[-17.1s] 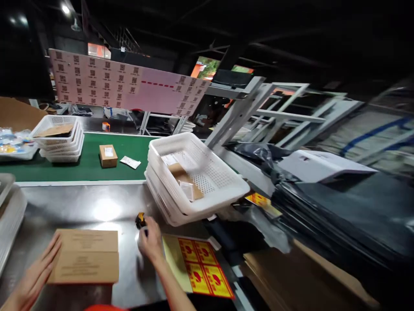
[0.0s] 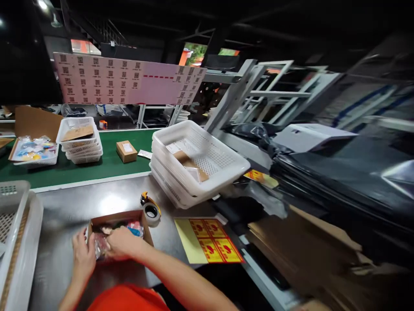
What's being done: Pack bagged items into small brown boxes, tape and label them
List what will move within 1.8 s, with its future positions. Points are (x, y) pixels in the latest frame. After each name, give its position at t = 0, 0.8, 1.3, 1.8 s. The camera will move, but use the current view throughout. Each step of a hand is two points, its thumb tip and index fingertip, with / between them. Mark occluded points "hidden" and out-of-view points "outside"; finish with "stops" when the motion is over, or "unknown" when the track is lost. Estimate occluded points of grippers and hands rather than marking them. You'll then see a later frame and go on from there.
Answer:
small brown cardboard box: (120, 239) (124, 240) (125, 238) (132, 260)
tape roll with yellow dispenser: (151, 210) (151, 210) (150, 212) (161, 221)
left hand: (92, 234)/(90, 229) (121, 239)/(119, 215) (118, 248)/(118, 234) (125, 262)/(127, 250)

